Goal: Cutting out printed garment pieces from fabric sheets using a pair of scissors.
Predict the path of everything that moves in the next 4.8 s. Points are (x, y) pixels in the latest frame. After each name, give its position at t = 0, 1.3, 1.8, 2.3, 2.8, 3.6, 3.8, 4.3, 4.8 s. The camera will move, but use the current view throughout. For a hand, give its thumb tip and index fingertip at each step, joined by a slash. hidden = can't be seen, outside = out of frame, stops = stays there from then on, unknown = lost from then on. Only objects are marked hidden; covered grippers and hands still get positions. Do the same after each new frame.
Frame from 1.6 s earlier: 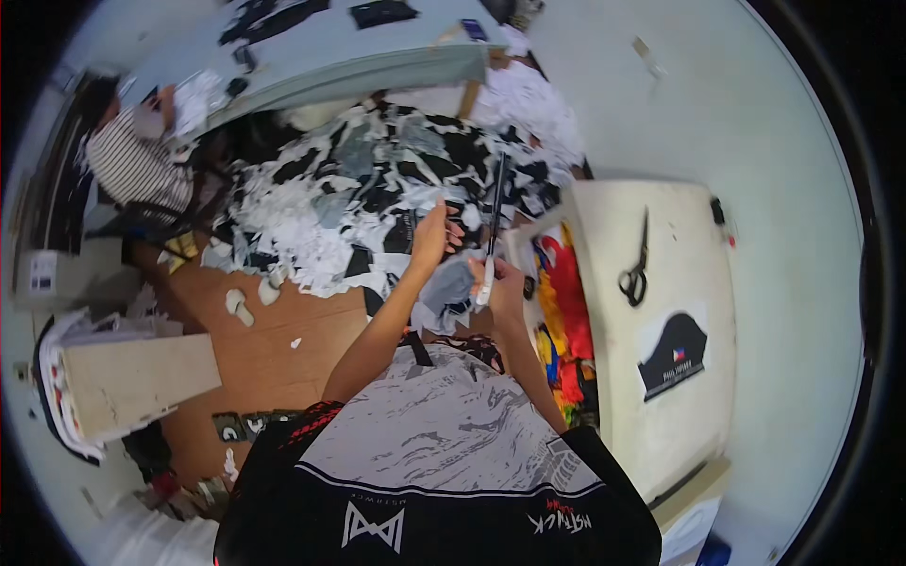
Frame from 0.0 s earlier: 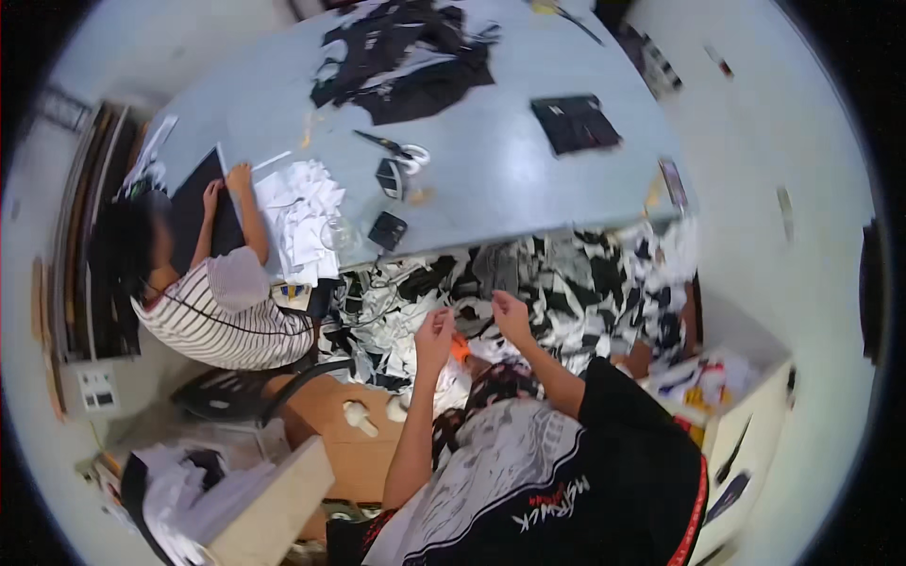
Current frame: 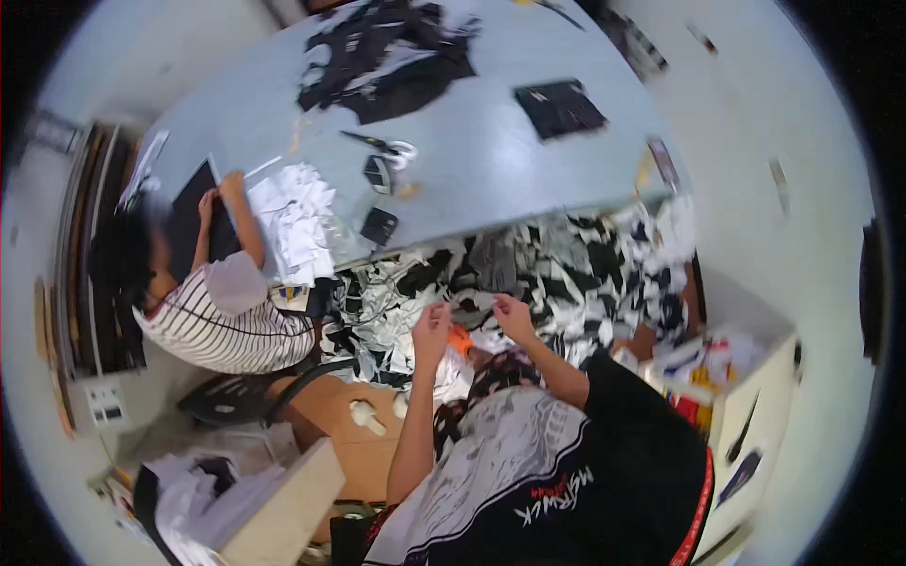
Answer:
black Philippines sleeve piece: (739, 477) (739, 477) (739, 477) (739, 478) (715, 487) hidden hidden hidden hidden
left hand: (445, 308)/(443, 304) (700, 462)/(697, 455) (722, 484)/(731, 478) (719, 492)/(727, 482) (711, 484)/(716, 475) (635, 441)/(624, 427) (629, 439)/(619, 426) (666, 417)/(664, 399) (668, 418)/(666, 401)
right hand: (490, 300)/(491, 291) (725, 480)/(733, 481) (719, 497)/(726, 494) (726, 489)/(731, 491) (728, 488)/(731, 483) (724, 429)/(730, 427) (723, 427)/(731, 426) (720, 432)/(729, 430) (719, 439)/(728, 438)

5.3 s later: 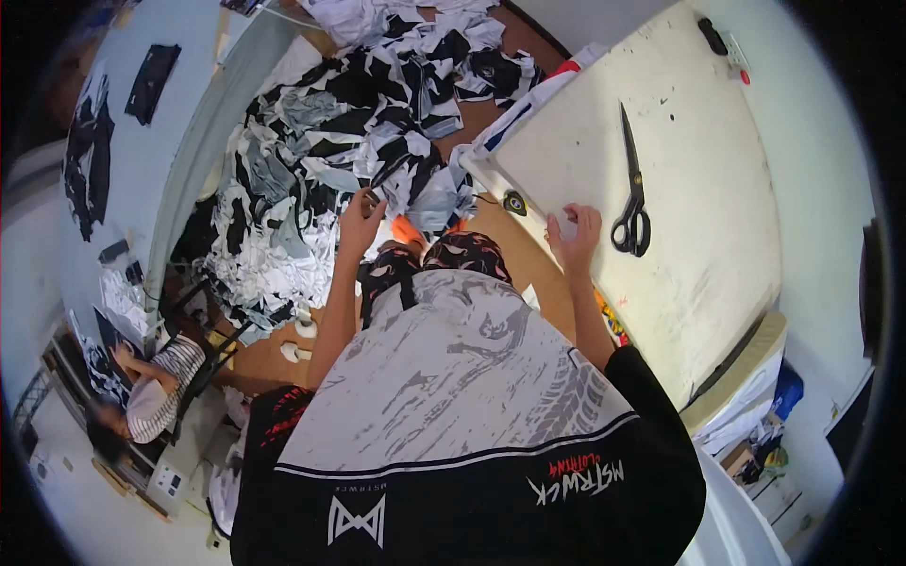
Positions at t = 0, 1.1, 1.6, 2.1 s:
left hand: (384, 200)/(367, 185) (386, 169)/(369, 147) (445, 89)/(432, 77) (465, 77)/(455, 74)
right hand: (551, 214)/(566, 207) (481, 150)/(495, 139) (455, 82)/(460, 89) (485, 58)/(487, 60)

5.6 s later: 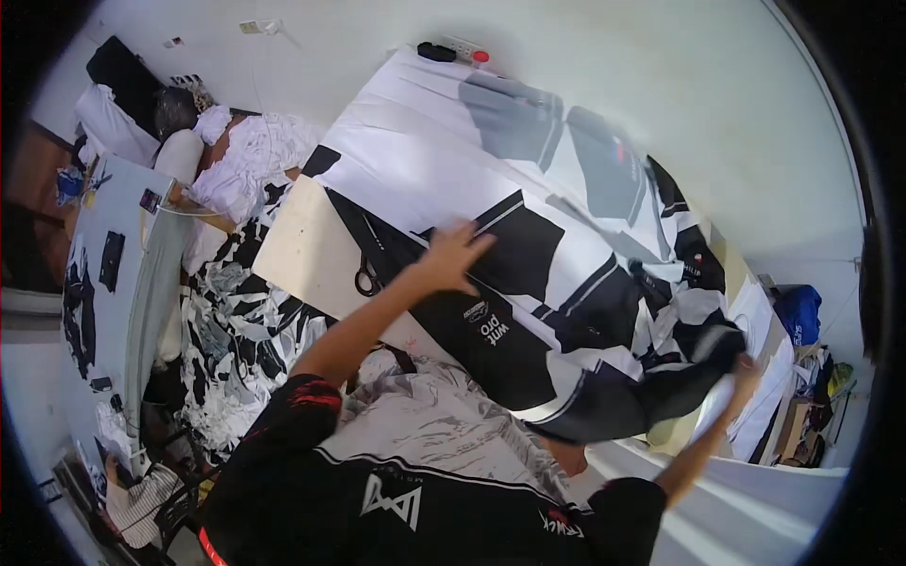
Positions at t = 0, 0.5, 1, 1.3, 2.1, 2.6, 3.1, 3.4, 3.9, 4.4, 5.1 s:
large black-and-white printed fabric sheet: (531, 248) (512, 231) (510, 230) (533, 267) (564, 303) (562, 321) (554, 303) (563, 320) (487, 290) (445, 299) (472, 309)
left hand: (470, 294)/(489, 241) (431, 248)/(439, 233) (541, 354)/(565, 330) (497, 310)/(516, 277) (485, 284)/(482, 274) (476, 392)/(486, 364) (491, 320)/(486, 306) (476, 324)/(470, 315) (497, 316)/(494, 307) (499, 308)/(485, 294) (505, 313)/(491, 306)
right hand: (739, 354)/(741, 352) (457, 306)/(486, 270) (603, 302)/(610, 286) (722, 364)/(728, 356) (568, 342)/(570, 327) (546, 395)/(542, 392) (594, 276)/(609, 262) (691, 257)/(698, 257) (569, 320)/(592, 296) (488, 301)/(483, 288) (510, 306)/(522, 318)

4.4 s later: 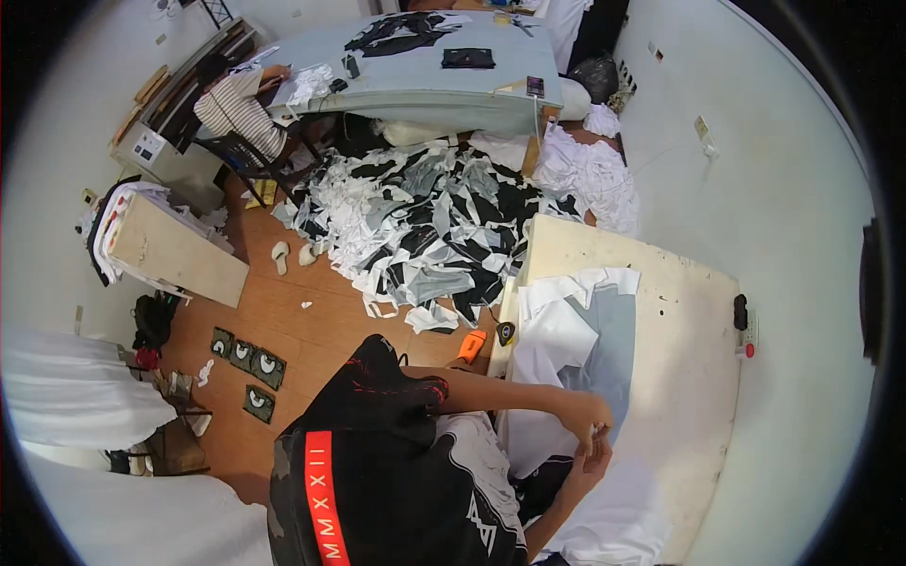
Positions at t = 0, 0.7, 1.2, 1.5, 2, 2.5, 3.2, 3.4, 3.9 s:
large black-and-white printed fabric sheet: (580, 403) (577, 431) (585, 460) (583, 493) (596, 553) (561, 513) (571, 531) (617, 520) (611, 508)
left hand: (586, 455)/(593, 437) (585, 461)/(583, 447) (626, 438)/(615, 426) (602, 412)/(591, 403) (581, 380)/(585, 369) (585, 424)/(595, 418) (630, 378)/(640, 372) (762, 384)/(769, 368) (573, 453)/(589, 457)
right hand: (588, 442)/(597, 434) (589, 464)/(579, 478) (591, 547)/(586, 554) (551, 559)/(554, 564) outside outside outside outside (536, 555)/(540, 559)

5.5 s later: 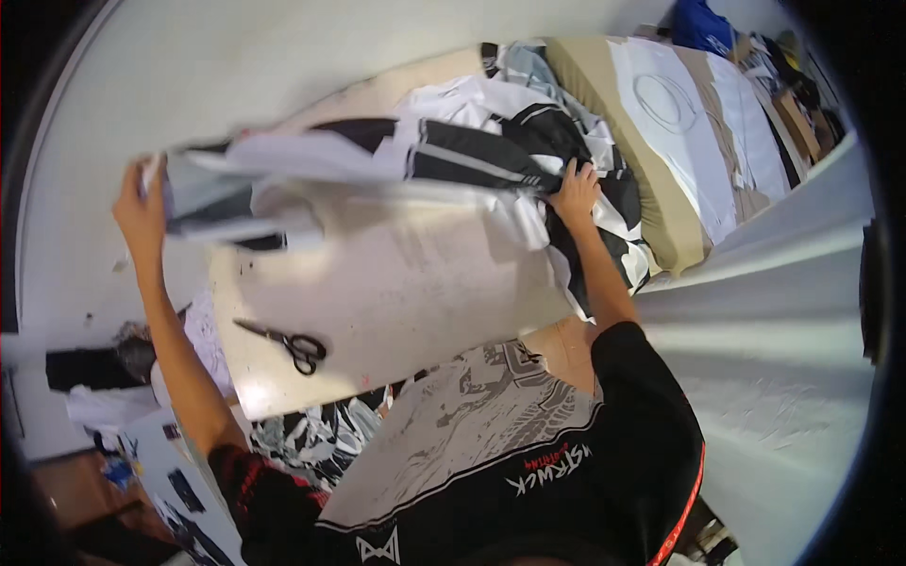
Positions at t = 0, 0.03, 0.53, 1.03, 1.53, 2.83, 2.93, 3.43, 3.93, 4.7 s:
large black-and-white printed fabric sheet: (439, 163) (440, 165) (420, 153) (395, 123) (330, 100) (388, 235) (389, 221) (260, 108) (271, 296) (399, 222)
left hand: (154, 165)/(144, 161) (154, 174)/(146, 171) (114, 204)/(110, 208) (103, 189)/(99, 190) (32, 228)/(35, 227) (289, 375)/(292, 364) (266, 346)/(268, 337) (29, 238)/(19, 231) (130, 452)/(121, 439) (201, 291)/(203, 285)
right hand: (549, 189)/(577, 156) (552, 190)/(582, 157) (594, 115)/(608, 99) (645, 20)/(640, 11) outside (529, 278)/(519, 261) (533, 238)/(521, 227) outside (731, 137)/(735, 128) (562, 220)/(554, 206)

